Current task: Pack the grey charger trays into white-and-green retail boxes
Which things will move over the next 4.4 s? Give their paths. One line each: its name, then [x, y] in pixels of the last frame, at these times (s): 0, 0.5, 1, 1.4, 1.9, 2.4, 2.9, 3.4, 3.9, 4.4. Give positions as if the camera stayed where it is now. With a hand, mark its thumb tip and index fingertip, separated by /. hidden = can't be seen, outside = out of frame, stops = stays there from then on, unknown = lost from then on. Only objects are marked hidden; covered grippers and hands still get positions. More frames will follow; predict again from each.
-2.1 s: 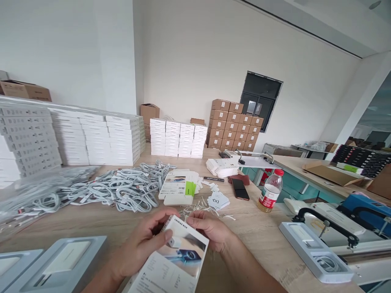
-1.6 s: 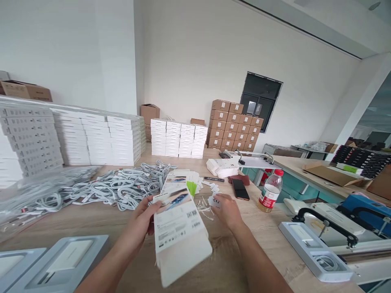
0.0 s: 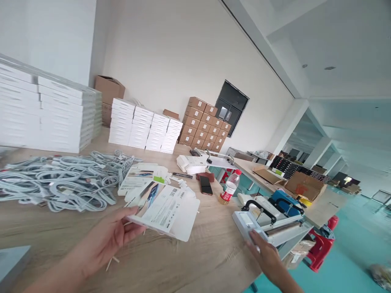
white-and-green retail box: [165, 208] [159, 199] [162, 206] [145, 185] [160, 216] [144, 238] [133, 249] [139, 250] [138, 253] [138, 254]
grey charger tray: [250, 230] [241, 243] [198, 207] hidden hidden hidden hidden hidden hidden hidden
left hand: [141, 208]/[144, 199] [139, 210]/[141, 204] [147, 216]/[147, 208] [132, 206]/[126, 190] [135, 200]/[137, 190] [138, 202]/[133, 196] [140, 211]/[143, 209] [145, 217]/[147, 211] [143, 218]/[148, 210] [143, 217]/[149, 207]
right hand: [248, 240]/[246, 232] [243, 240]/[244, 225] [205, 207]/[208, 190] [185, 179]/[189, 167] [180, 194]/[186, 180] [167, 201]/[163, 198] [161, 208]/[161, 206] [161, 213]/[157, 215] [157, 220]/[156, 221] [155, 219]/[155, 222]

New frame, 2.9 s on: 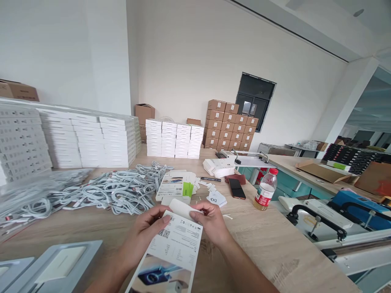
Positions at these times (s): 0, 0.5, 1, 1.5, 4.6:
left hand: [171, 215]/[174, 213] [175, 221]/[177, 215] [175, 222]/[179, 214] [174, 221]/[179, 211] outside
right hand: [189, 213]/[190, 210] [189, 217]/[188, 219] [186, 225]/[186, 224] [185, 223]/[186, 225] [168, 254]/[157, 258]

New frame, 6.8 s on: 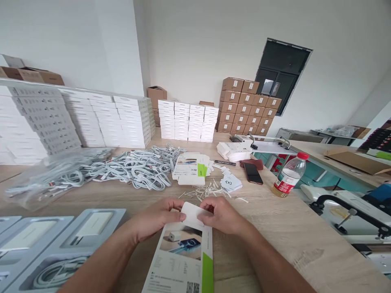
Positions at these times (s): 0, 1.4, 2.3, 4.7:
white-and-green retail box: [181, 254] [178, 263] [177, 254] [172, 267]
left hand: [188, 216]/[193, 212] [195, 228]/[191, 228] [187, 237]/[178, 235] [190, 209]/[181, 219]
right hand: [201, 217]/[201, 217] [202, 229]/[202, 231] [217, 168]/[222, 170] [195, 206]/[186, 204]

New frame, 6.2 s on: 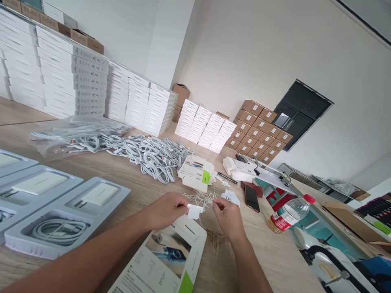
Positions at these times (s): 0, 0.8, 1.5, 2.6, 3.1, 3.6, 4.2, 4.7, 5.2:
white-and-green retail box: [165, 260] [170, 249] [173, 249] [177, 246] [178, 246] [179, 245] [182, 246] [180, 230] [180, 227]
white plastic hang tab: [194, 212] [193, 206] [192, 201] hidden hidden hidden hidden hidden hidden
left hand: [187, 209]/[178, 216] [185, 197]/[187, 189] [187, 192]/[191, 192] [194, 207]/[197, 199] [193, 205]/[197, 195] [192, 203]/[195, 194] [196, 205]/[197, 201] [187, 178]/[198, 182] unknown
right hand: [216, 202]/[211, 205] [205, 205]/[201, 208] [203, 208]/[195, 210] [202, 211]/[201, 205] [201, 211]/[202, 200] [202, 211]/[204, 200] [205, 208]/[207, 203] [217, 197]/[214, 192] [212, 197]/[209, 197]

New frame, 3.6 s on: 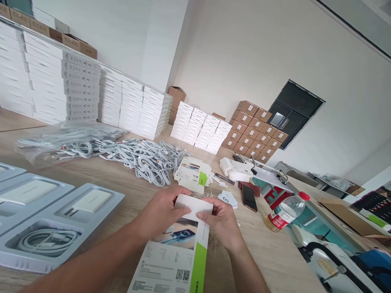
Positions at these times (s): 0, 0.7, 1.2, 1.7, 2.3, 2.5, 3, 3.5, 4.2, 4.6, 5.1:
white-and-green retail box: [174, 251] [177, 251] [173, 235] [174, 232] [189, 210] [188, 209] [189, 216] [178, 237] [174, 238] [174, 244] [176, 244]
left hand: [187, 207]/[190, 197] [191, 208]/[192, 204] [181, 181]/[193, 185] unknown
right hand: [197, 215]/[200, 202] [200, 211]/[203, 206] [213, 200]/[210, 194] [207, 199]/[205, 199] [205, 202]/[196, 199] [206, 200]/[196, 197] [210, 197]/[213, 182] [214, 195]/[209, 191] [208, 201]/[206, 197] [212, 198]/[211, 204] [204, 207]/[202, 205]

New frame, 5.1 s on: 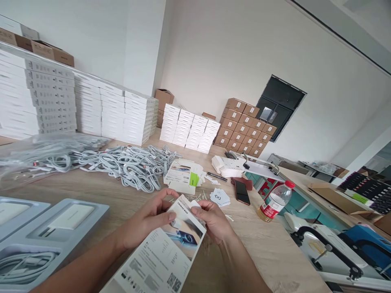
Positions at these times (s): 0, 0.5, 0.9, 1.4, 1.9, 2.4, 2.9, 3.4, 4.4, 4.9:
white-and-green retail box: [162, 251] [165, 244] [158, 244] [160, 257] [162, 256] [166, 249] [175, 230] [174, 203] [194, 223] [172, 211]
small white paper card: [220, 197] [220, 197] [220, 197] [220, 197] [220, 197] [220, 197] [217, 196] [222, 189] hidden hidden
white plastic hang tab: hidden [192, 201] [187, 199] [193, 212] [195, 217] [196, 205] [187, 188] hidden hidden hidden
left hand: [178, 212]/[181, 197] [174, 203]/[178, 192] [170, 198]/[174, 191] [177, 214]/[183, 203] [178, 214]/[184, 204] [177, 207]/[182, 196] [175, 197]/[176, 190] [157, 186]/[155, 187] [168, 204]/[171, 196] [144, 204]/[161, 188]
right hand: [192, 209]/[191, 208] [198, 203]/[191, 200] [201, 208]/[187, 197] [193, 204]/[186, 212] [193, 210]/[188, 206] [205, 196]/[201, 196] [217, 197]/[212, 202] [233, 189]/[232, 186] unknown

